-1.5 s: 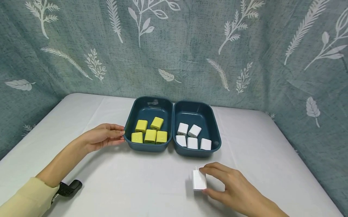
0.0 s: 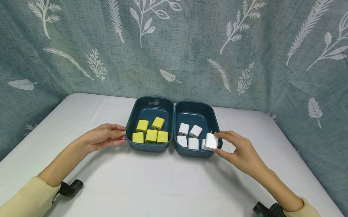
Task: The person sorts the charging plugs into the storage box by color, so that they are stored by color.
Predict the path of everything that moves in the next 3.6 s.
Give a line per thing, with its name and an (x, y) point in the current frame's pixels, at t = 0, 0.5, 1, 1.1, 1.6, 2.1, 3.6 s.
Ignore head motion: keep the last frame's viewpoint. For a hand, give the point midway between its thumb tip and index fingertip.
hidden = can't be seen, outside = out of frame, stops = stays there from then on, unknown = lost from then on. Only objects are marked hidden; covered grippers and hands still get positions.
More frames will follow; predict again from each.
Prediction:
white charging plug: (212, 142) (211, 135) (211, 132) (211, 131) (210, 125) (209, 125) (205, 132)
right hand: (217, 142) (217, 136) (216, 132) (216, 131) (214, 126) (213, 126) unknown

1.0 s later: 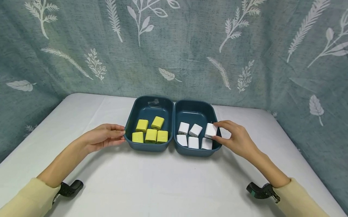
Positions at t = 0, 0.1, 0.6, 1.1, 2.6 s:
white charging plug: (211, 131) (211, 130) (210, 124) (209, 124) (205, 131)
right hand: (216, 131) (216, 130) (214, 125) (213, 125) unknown

